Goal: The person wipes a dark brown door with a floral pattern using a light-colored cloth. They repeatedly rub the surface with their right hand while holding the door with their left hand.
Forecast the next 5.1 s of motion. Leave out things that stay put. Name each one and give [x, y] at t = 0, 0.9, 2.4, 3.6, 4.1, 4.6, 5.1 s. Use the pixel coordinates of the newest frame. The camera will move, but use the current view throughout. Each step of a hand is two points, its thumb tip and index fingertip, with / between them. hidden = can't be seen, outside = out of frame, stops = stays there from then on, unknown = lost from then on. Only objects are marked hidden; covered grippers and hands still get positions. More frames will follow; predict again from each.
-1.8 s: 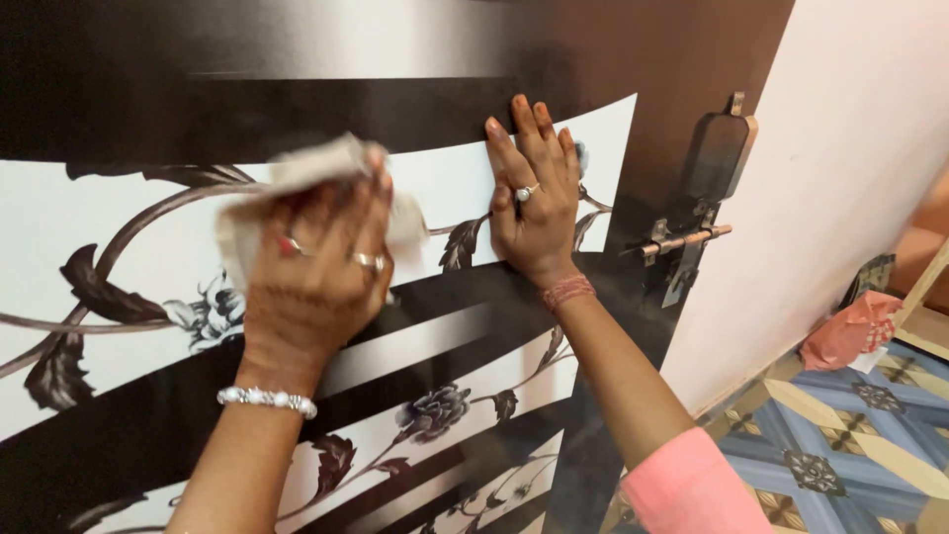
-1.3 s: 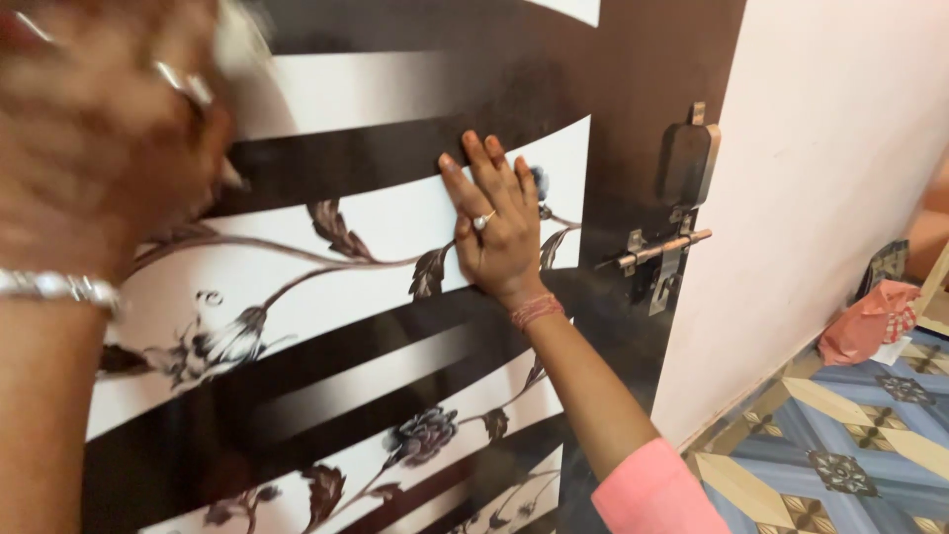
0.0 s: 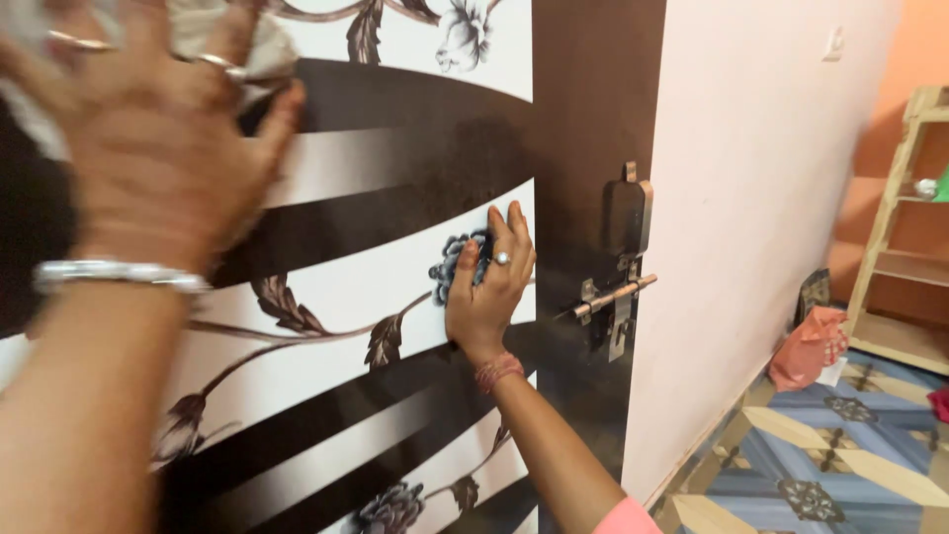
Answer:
light-colored wiping cloth: [200, 44] [353, 386] [326, 155] [354, 160] [461, 275] [483, 293] [403, 267]
left hand: [303, 105]/outside [407, 420]/[432, 355] [390, 223]/[389, 132] [393, 224]/[397, 140] [471, 257]/[466, 209] [485, 239]/[470, 196] [364, 321]/[378, 271]
right hand: [472, 242]/[494, 209] [473, 241]/[492, 207] [473, 244]/[486, 222] [474, 247]/[486, 225] [476, 248]/[495, 213] [499, 234]/[493, 206] [376, 288]/[414, 216]

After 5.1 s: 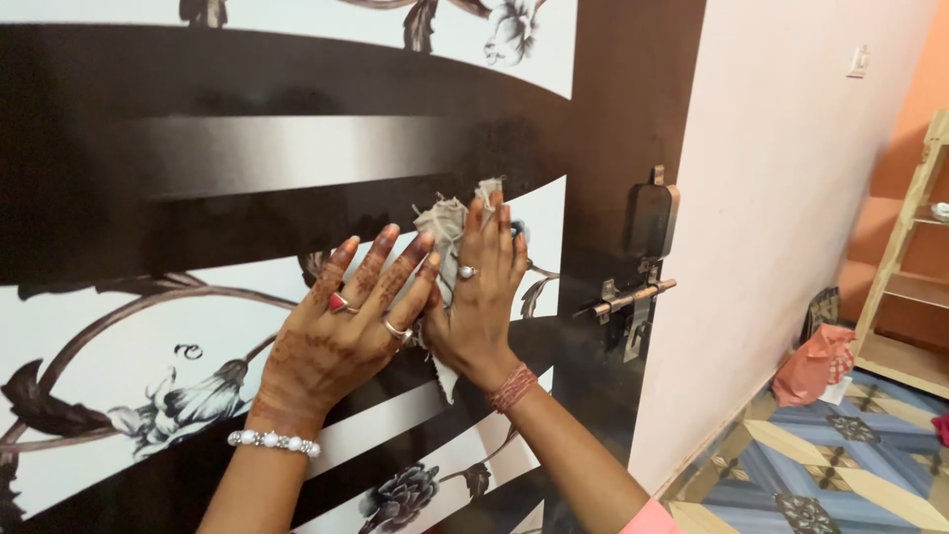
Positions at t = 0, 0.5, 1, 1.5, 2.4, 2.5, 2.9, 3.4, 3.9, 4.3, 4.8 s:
light-colored wiping cloth: [452, 252] [492, 160] [587, 291] [454, 155] [511, 295] [453, 267] [495, 117] [581, 232] [410, 262] [531, 205] [526, 236]
left hand: [412, 301]/[430, 253] [388, 269]/[359, 201] [387, 272]/[353, 203] [391, 272]/[354, 206] [377, 272]/[342, 208] [378, 273]/[343, 208] [390, 277]/[356, 213] [379, 273]/[348, 213] [358, 269]/[356, 208] [180, 330]/[70, 259] [208, 310]/[129, 228]
right hand: [425, 271]/[468, 204] [466, 181]/[476, 111] [575, 271]/[611, 239] [424, 182]/[441, 104] [466, 304]/[506, 233] [408, 305]/[423, 224] [466, 102]/[481, 32] [577, 200]/[603, 158] [378, 278]/[395, 213] [502, 188]/[535, 130] [491, 214]/[537, 163]

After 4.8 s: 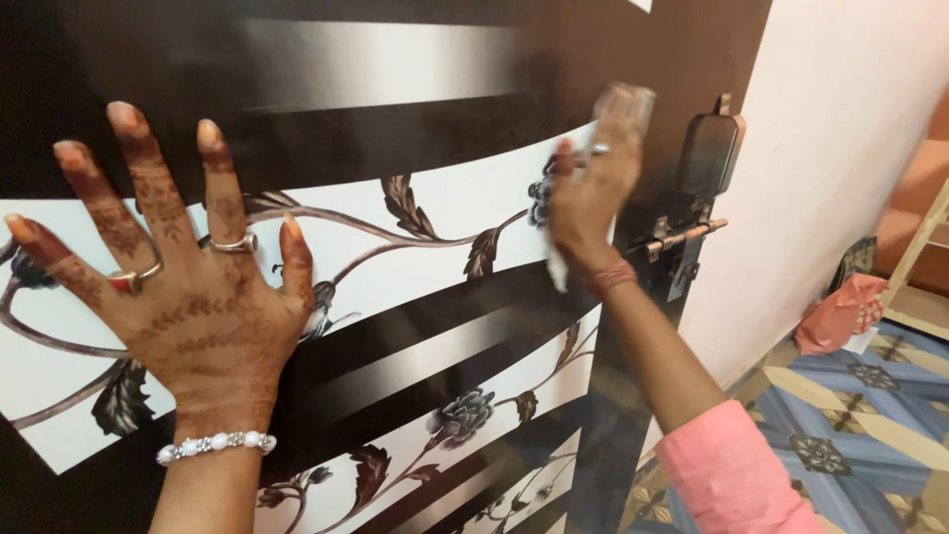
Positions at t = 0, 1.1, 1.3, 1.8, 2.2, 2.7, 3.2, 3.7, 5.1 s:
light-colored wiping cloth: [596, 163] [488, 153] [289, 94] [590, 40] [591, 204] [274, 108] [508, 4] [619, 42] [281, 147]
left hand: [288, 220]/[210, 126] [287, 215]/[205, 128] [274, 214]/[201, 127] [281, 222]/[206, 133] [278, 222]/[205, 131] [266, 222]/[166, 136] [268, 231]/[165, 144] [266, 228]/[157, 145] [255, 216]/[156, 145]
right hand: [562, 137]/[615, 83] [438, 130]/[487, 67] [272, 179]/[230, 102] [554, 54]/outside [579, 171]/[613, 123] [277, 204]/[210, 136] outside [602, 33]/outside [256, 241]/[206, 162]

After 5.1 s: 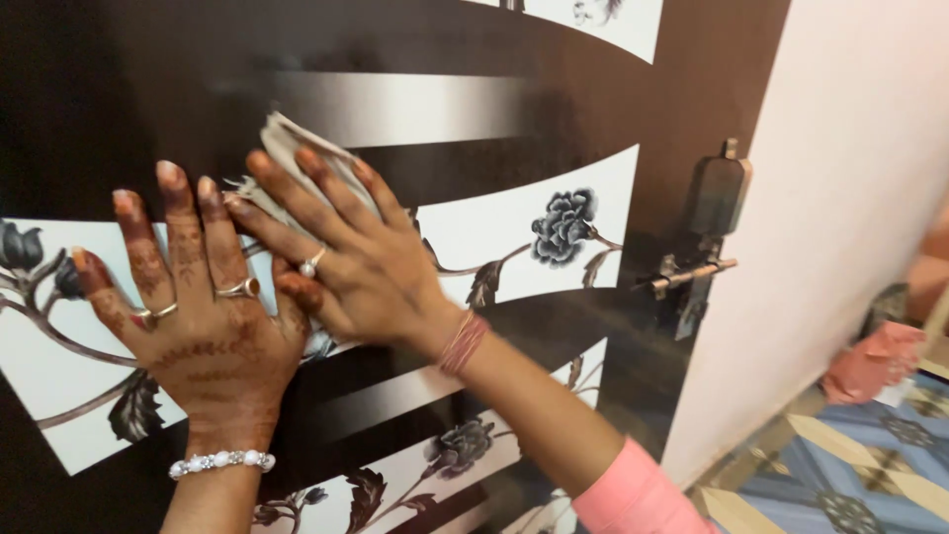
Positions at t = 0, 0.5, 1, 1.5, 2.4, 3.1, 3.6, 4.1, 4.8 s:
light-colored wiping cloth: [304, 185] [479, 41] [602, 83] [602, 153] [294, 103] [607, 115] [630, 163] [571, 245] [291, 213]
left hand: [279, 244]/[201, 184] [274, 251]/[183, 188] [272, 246]/[178, 191] [259, 249]/[176, 182] [270, 257]/[192, 185] [259, 253]/[167, 189] [250, 255]/[164, 191] [242, 253]/[159, 187] [216, 249]/[166, 187]
right hand: [278, 265]/[241, 198] [450, 49]/outside [566, 84]/[587, 30] [566, 152]/[598, 99] [305, 190]/[265, 124] [613, 71]/[631, 33] [624, 147]/[644, 106] [556, 224]/[589, 184] [270, 282]/[253, 214]

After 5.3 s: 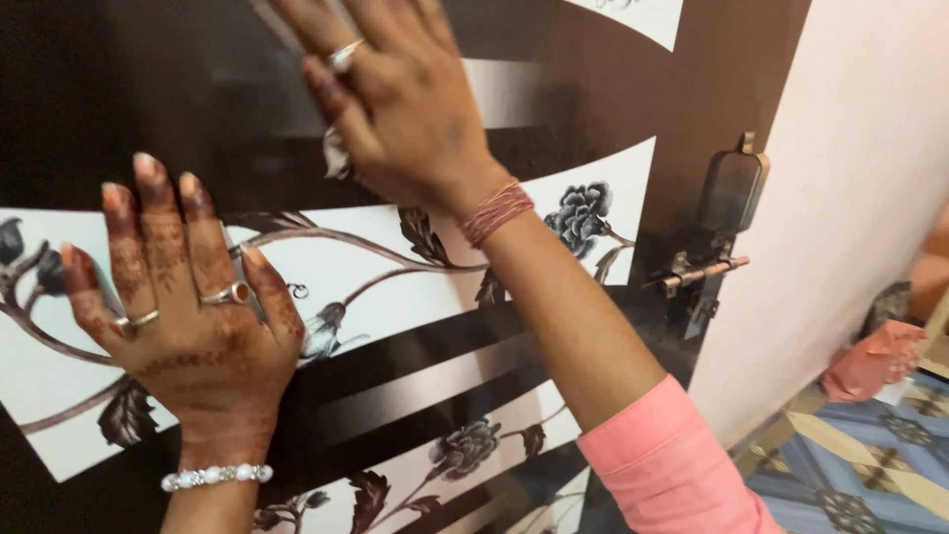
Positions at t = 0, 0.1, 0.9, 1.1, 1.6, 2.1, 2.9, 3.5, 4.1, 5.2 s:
light-colored wiping cloth: [326, 59] [368, 48] [595, 72] [624, 89] [618, 223] [500, 240] [247, 79] [534, 131] [667, 156] [574, 267]
left hand: [242, 243]/[192, 182] [242, 246]/[192, 185] [237, 252]/[177, 189] [229, 248]/[176, 191] [214, 248]/[167, 192] [222, 247]/[163, 181] [229, 246]/[177, 186] [240, 257]/[180, 200] [218, 253]/[170, 209] [219, 254]/[158, 178]
right hand: [310, 70]/outside [349, 34]/outside [603, 27]/outside [620, 64]/[645, 6] [618, 198]/[643, 162] [458, 241]/[504, 175] [238, 126]/[193, 43] unknown

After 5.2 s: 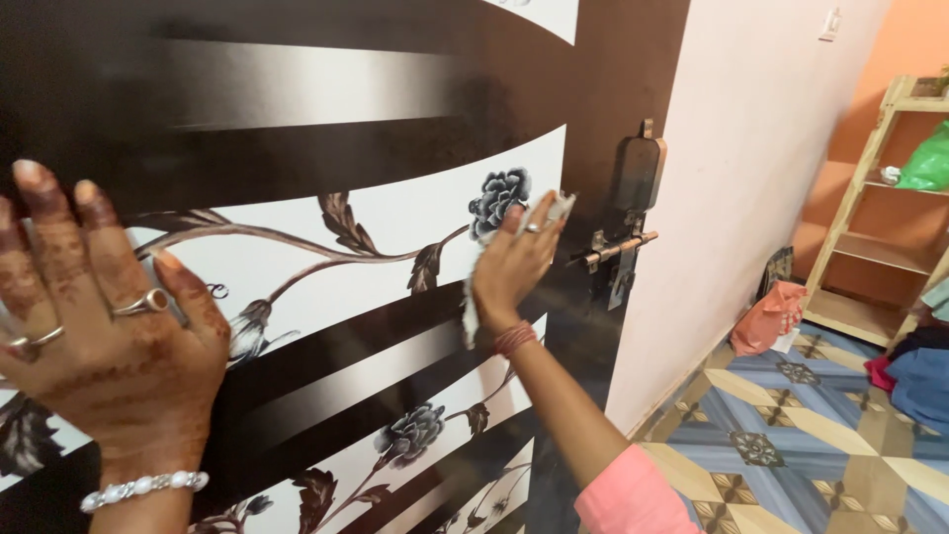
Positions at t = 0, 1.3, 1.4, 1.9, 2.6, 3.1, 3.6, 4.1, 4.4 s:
light-colored wiping cloth: [516, 249] [485, 66] [505, 66] [599, 170] [596, 198] [577, 228] [526, 290] [278, 275] [113, 100]
left hand: [159, 259]/[81, 185] [150, 268]/[99, 213] [146, 277]/[100, 226] [140, 281]/[92, 243] [146, 263]/[102, 211] [138, 263]/[87, 205] [140, 256]/[78, 195] [136, 252]/[77, 188] [131, 256]/[63, 194]
right hand: [515, 210]/[552, 191] [466, 33]/[473, 15] [495, 40]/[501, 12] [589, 158]/[609, 123] [582, 185]/[613, 154] [553, 223]/[591, 189] [492, 290]/[537, 241] [262, 318]/[230, 260] [185, 197]/[93, 140]

